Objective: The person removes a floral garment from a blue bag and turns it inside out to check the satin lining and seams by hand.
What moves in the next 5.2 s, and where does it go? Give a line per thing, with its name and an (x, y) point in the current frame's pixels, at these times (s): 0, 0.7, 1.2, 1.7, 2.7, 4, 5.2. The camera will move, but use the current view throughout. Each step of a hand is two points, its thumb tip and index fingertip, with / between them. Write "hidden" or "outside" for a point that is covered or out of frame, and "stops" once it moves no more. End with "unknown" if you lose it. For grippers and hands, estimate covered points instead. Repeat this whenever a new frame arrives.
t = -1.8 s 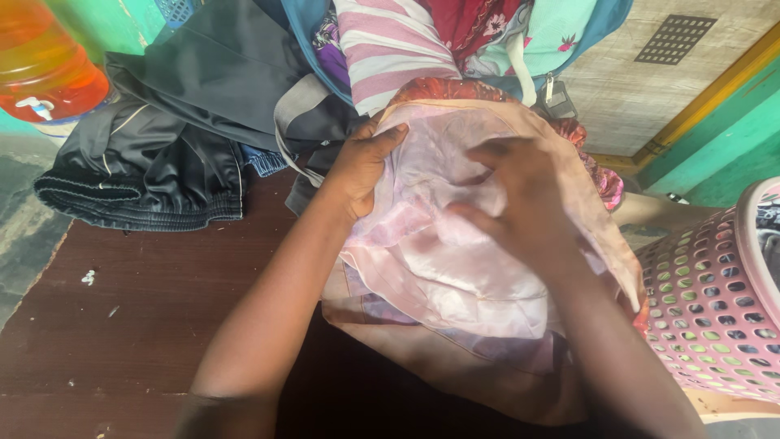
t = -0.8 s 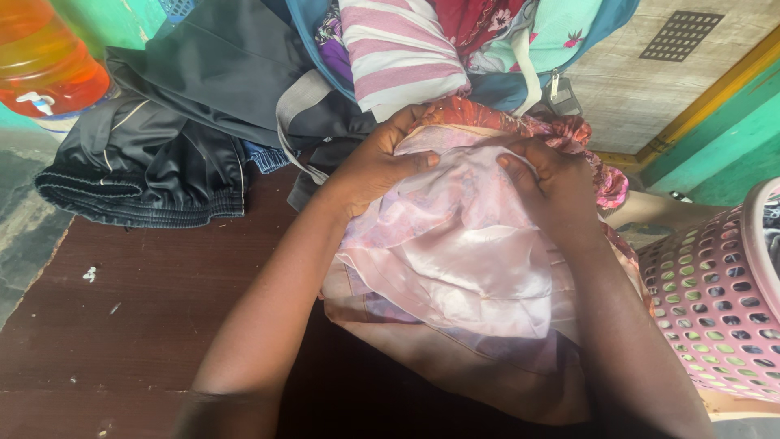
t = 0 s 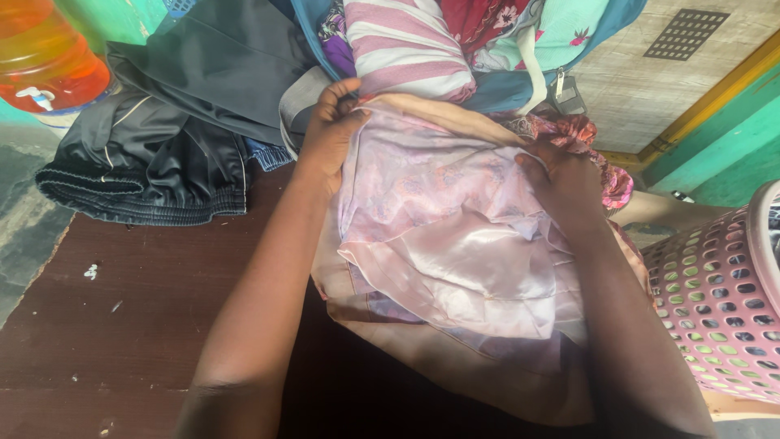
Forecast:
floral garment with pink satin lining: (469, 244) (474, 255) (478, 262) (459, 245) (469, 260) (475, 260) (476, 263)
left hand: (370, 116)/(362, 83) (474, 206)/(490, 176) (420, 188)/(442, 146) (394, 142)/(408, 135) (389, 138)/(407, 138) (425, 164)/(428, 145) (438, 168)/(423, 173)
right hand: (519, 159)/(527, 152) (521, 155)/(530, 146) (464, 223)/(470, 162) (526, 112)/(523, 123) (414, 216)/(444, 149) (442, 193)/(449, 167) (428, 198)/(439, 191)

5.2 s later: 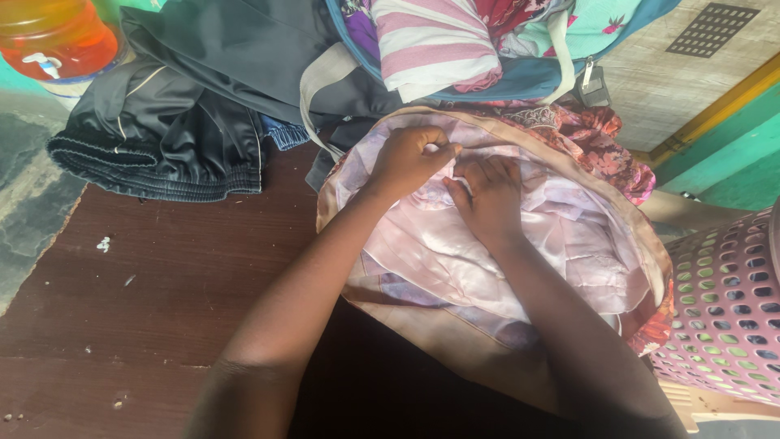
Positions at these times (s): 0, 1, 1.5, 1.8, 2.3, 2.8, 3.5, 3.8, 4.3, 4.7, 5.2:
floral garment with pink satin lining: (492, 250) (490, 252) (491, 252) (490, 251) (493, 253) (499, 256) (484, 253) (496, 252) (494, 252) (496, 252) (496, 233)
left hand: (459, 151)/(443, 156) (444, 139)/(452, 144) (454, 165)/(458, 159) (454, 161)/(458, 156) (461, 155)/(429, 162) (446, 183)/(441, 169) (452, 174)/(455, 175) (453, 183)/(451, 181) (454, 183)/(452, 183) (453, 185)/(454, 184) (464, 167)/(464, 163)
right hand: (447, 182)/(458, 176) (453, 177)/(468, 175) (445, 188)/(464, 166) (444, 187)/(466, 165) (439, 193)/(462, 176) (439, 201)/(459, 178) (439, 207)/(453, 158) (441, 213)/(453, 175) (441, 212)/(454, 175) (441, 213)/(454, 174) (450, 196)/(467, 152)

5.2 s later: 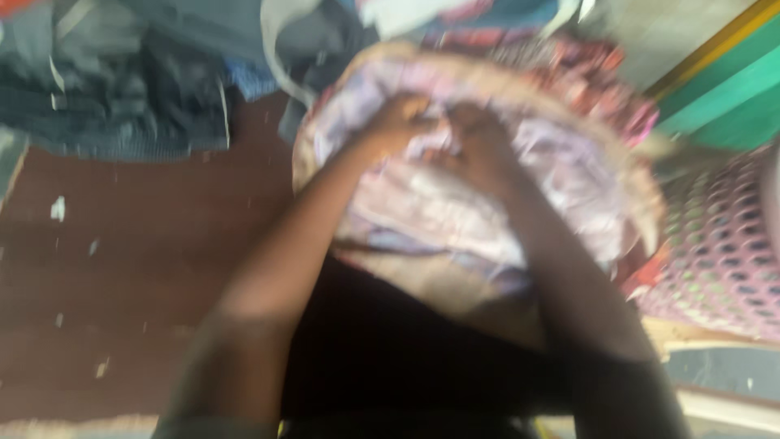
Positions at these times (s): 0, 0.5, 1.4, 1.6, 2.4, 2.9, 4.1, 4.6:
floral garment with pink satin lining: (475, 195) (459, 200) (456, 199) (458, 197) (458, 183) (455, 181) (449, 199) (445, 198)
left hand: (441, 128)/(441, 123) (426, 128)/(414, 127) (431, 127)/(426, 130) (419, 118)/(419, 118) (399, 102)/(404, 100) (398, 108)/(402, 105) (354, 150)/(359, 150) (353, 148)/(360, 146)
right hand: (427, 159)/(443, 111) (413, 160)/(429, 113) (422, 157)/(436, 113) (416, 146)/(428, 114) (404, 130)/(415, 105) (402, 137)/(413, 111) (400, 111)/(409, 68) (400, 111)/(404, 70)

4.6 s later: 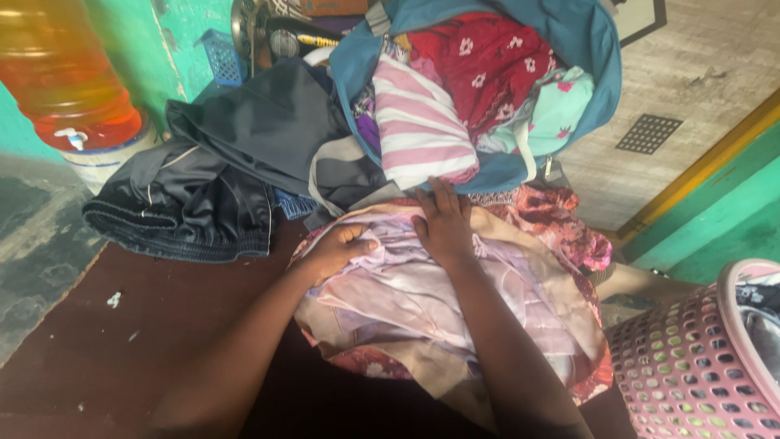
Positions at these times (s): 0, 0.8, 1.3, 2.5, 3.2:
floral garment with pink satin lining: (448, 293) (446, 302) (444, 304) (437, 300) (434, 306)
left hand: (375, 246)/(380, 244) (375, 251)/(381, 251) stops
right hand: (414, 220)/(419, 191) (413, 225)/(416, 195) (412, 228)/(414, 198) (539, 207)/(548, 202) (553, 254)/(563, 261)

